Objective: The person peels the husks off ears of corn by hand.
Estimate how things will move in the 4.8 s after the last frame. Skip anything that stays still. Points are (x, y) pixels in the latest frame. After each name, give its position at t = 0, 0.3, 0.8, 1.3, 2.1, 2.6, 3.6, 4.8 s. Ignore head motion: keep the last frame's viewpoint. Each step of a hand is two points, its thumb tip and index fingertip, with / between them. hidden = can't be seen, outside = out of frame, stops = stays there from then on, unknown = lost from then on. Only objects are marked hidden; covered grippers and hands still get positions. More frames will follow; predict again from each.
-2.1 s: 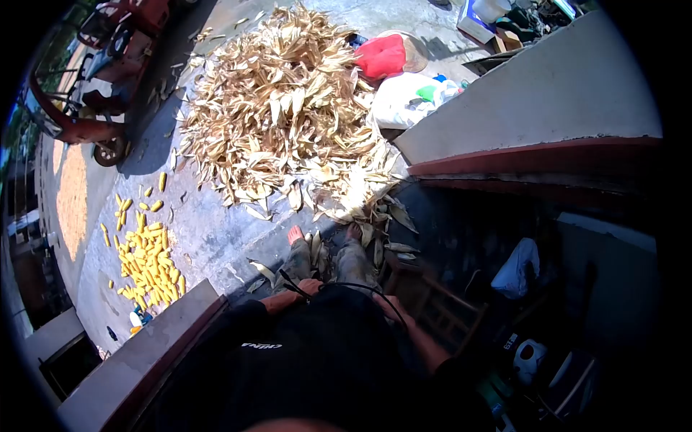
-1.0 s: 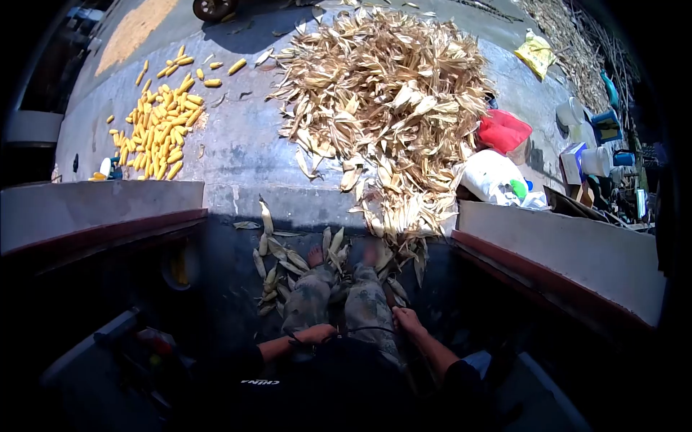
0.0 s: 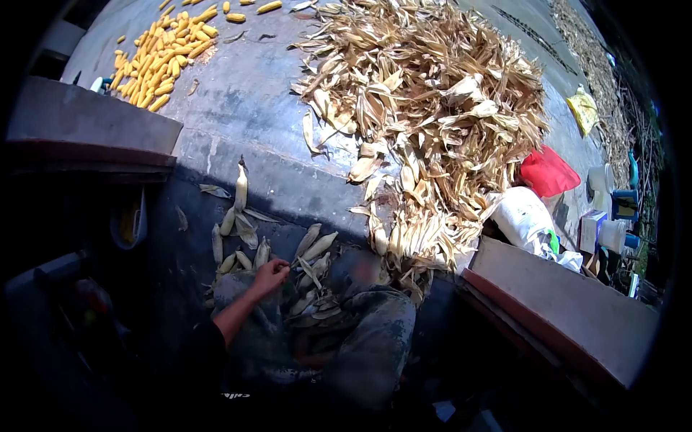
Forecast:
plump ear of corn: hidden hidden hidden hidden (319, 108) (319, 108) (313, 104) (310, 209)
dry corn husk: (363, 168) (363, 168) (363, 168) (363, 168) (365, 162) (362, 186) hidden hidden
left hand: (288, 267)/(288, 262) (293, 261)/(292, 255) (304, 264)/(303, 254) (288, 288)/(284, 276) (279, 262)/(278, 251) (273, 249)/(271, 240) (288, 225)/(271, 202) (287, 218)/(278, 207)
right hand: (382, 338)/(385, 334) (385, 332)/(388, 329) (390, 329)/(392, 324) (401, 321)/(404, 314) (351, 176)/(357, 163) (342, 193)/(351, 187) (322, 127)/(318, 116) (326, 213)/(325, 207)

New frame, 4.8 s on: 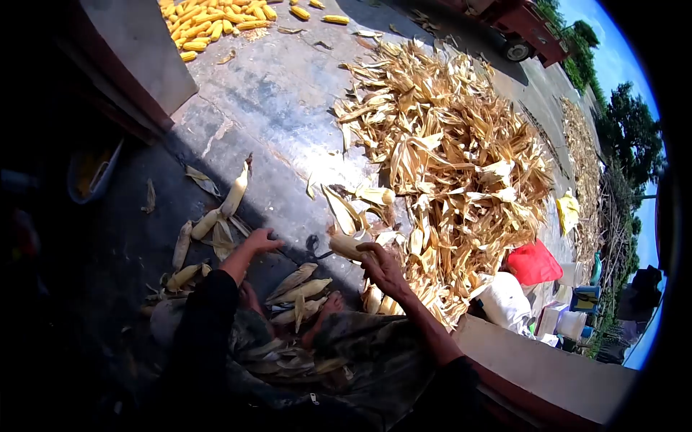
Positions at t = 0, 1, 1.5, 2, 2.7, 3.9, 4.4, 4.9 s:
plump ear of corn: (350, 247) (348, 337) (414, 344) (368, 303) (309, 238) (329, 287) (289, 298) (305, 302)
slender unhusked ear of corn: (374, 195) (374, 195) (374, 195) (374, 195) (381, 198) (414, 278) (289, 338) (289, 338)
left hand: (284, 245)/(273, 229) (328, 339)/(329, 328) (345, 298)/(327, 275) (369, 325)/(355, 302) (312, 268)/(297, 258) (335, 305)/(319, 288) (306, 319)/(291, 292) (303, 318)/(292, 295)
right hand: (364, 257)/(360, 250) (383, 306)/(369, 311) (455, 328)/(438, 331) (405, 251)/(393, 249) (391, 188)/(395, 192) (415, 320)/(405, 326) (331, 353)/(336, 339) (404, 233)/(406, 227)

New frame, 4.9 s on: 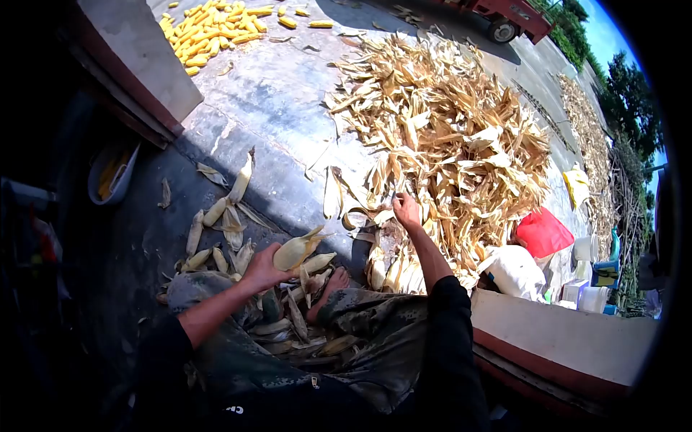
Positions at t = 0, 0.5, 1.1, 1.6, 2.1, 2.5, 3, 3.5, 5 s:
plump ear of corn: (294, 253) (321, 222) (321, 221) (322, 219) (287, 228) (285, 235) (320, 338) (327, 323) (320, 333)
pale unhusked ear of corn: (411, 134) (411, 134) (399, 135) (458, 155) (392, 229) (309, 323) hidden hidden hidden
left hand: (296, 272)/(286, 253) (317, 237)/(313, 222) (318, 231)/(314, 218) (317, 234)/(314, 219) (285, 243)/(281, 224) (291, 260)/(283, 240) (326, 352)/(321, 326) (336, 341)/(318, 320) (314, 307)/(329, 320)
right hand: (395, 199)/(397, 195) (423, 149)/(426, 146) (397, 151)/(410, 143) (450, 164)/(456, 170) (389, 250)/(391, 248) (320, 334)/(328, 322) (348, 335)/(338, 330) (349, 315)/(343, 313) (346, 305)/(329, 307)

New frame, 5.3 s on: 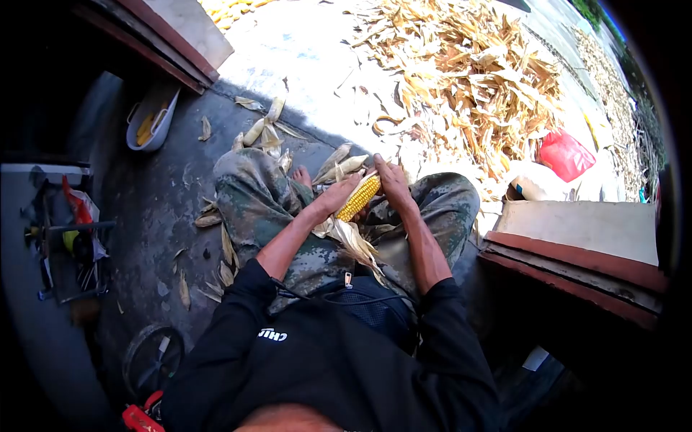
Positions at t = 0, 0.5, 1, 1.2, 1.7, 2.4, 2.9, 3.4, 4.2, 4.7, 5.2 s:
plump ear of corn: (359, 198) (363, 178) (311, 151) (313, 154) (334, 163) (338, 182) (364, 158) (339, 167) (336, 165) (349, 169) (320, 159)
bunch of pale husk leaves: (351, 238) (341, 232) (326, 203) (327, 208) (336, 216) (349, 229) (363, 202) (342, 221) (344, 231) (340, 233) (429, 133)
left hand: (356, 177)/(366, 195) (372, 197)/(362, 169) (320, 152)/(333, 160) (336, 160)/(334, 165) (352, 176)/(341, 170) (329, 167)/(326, 167) (295, 147)/(308, 153) (354, 176)/(350, 172) (354, 170)/(347, 169) (356, 187)/(344, 173) (332, 166)/(326, 167)
right hand: (376, 158)/(367, 176) (367, 173)/(372, 175) (378, 172)/(382, 176) (382, 158)/(388, 149) (342, 190)/(338, 177) (353, 203)/(343, 184) (377, 174)/(375, 176) (341, 196)/(335, 192) (334, 201)/(329, 203) (335, 219)/(330, 217) (430, 109)/(429, 90)

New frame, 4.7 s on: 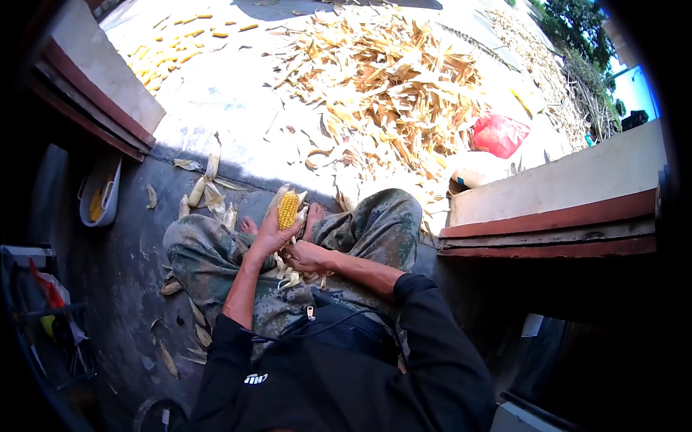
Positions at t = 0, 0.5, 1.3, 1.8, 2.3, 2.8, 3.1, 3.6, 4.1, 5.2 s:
plump ear of corn: (288, 211) (259, 207) (309, 215) hidden hidden hidden hidden hidden hidden hidden
tapered ear of corn: (291, 206) (291, 206) (291, 206) (291, 206) (291, 206) (287, 220) (274, 200) (293, 213) (297, 220) (282, 235)
bunch of pale husk leaves: (294, 272) (352, 159) hidden hidden hidden hidden hidden hidden hidden hidden
left hand: (298, 226)/(284, 215) (272, 211)/(267, 213) (302, 237)/(295, 222) (279, 216)/(272, 208) (248, 212)/(245, 209) (263, 212)/(258, 210) (271, 214)/(267, 215) (302, 230)/(285, 219) (304, 237)/(288, 222) (275, 215)/(286, 214)
right hand: (286, 260)/(281, 259) (349, 135)/(343, 118) (309, 209)/(308, 203) (269, 126)/(273, 127) (307, 208)/(305, 200) (297, 221)/(297, 210) (285, 220)/(287, 223) (303, 205)/(300, 205) (309, 201)/(308, 205) (296, 208)/(291, 213)

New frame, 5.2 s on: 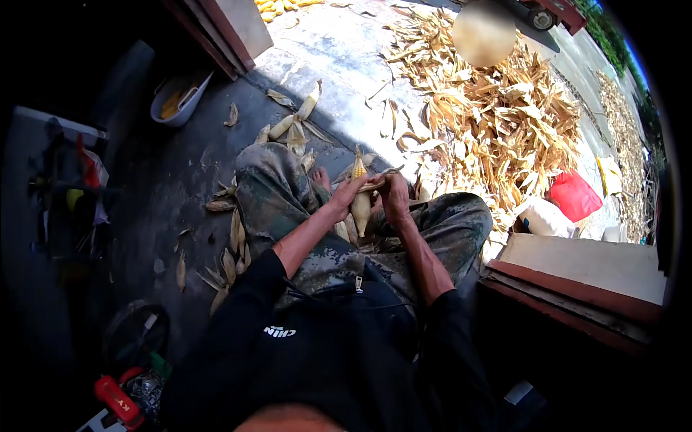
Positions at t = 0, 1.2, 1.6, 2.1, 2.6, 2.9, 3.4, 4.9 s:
tapered ear of corn: (360, 197) (378, 202) (376, 184) (336, 154) (346, 159) (360, 171) (366, 163) (388, 162)
left hand: (362, 175)/(372, 179) (384, 194)/(387, 192) (386, 197)/(379, 178) (347, 156)/(348, 157) (353, 164)/(356, 155) (359, 171)/(363, 170) (351, 168)/(355, 168) (355, 176)/(349, 175)
right hand: (386, 177)/(380, 179) (396, 157)/(388, 176) (391, 170)/(389, 184) (391, 184)/(396, 187) (357, 188)/(372, 165) (355, 194)/(354, 188) (365, 178)/(357, 183) (378, 179)/(376, 183)

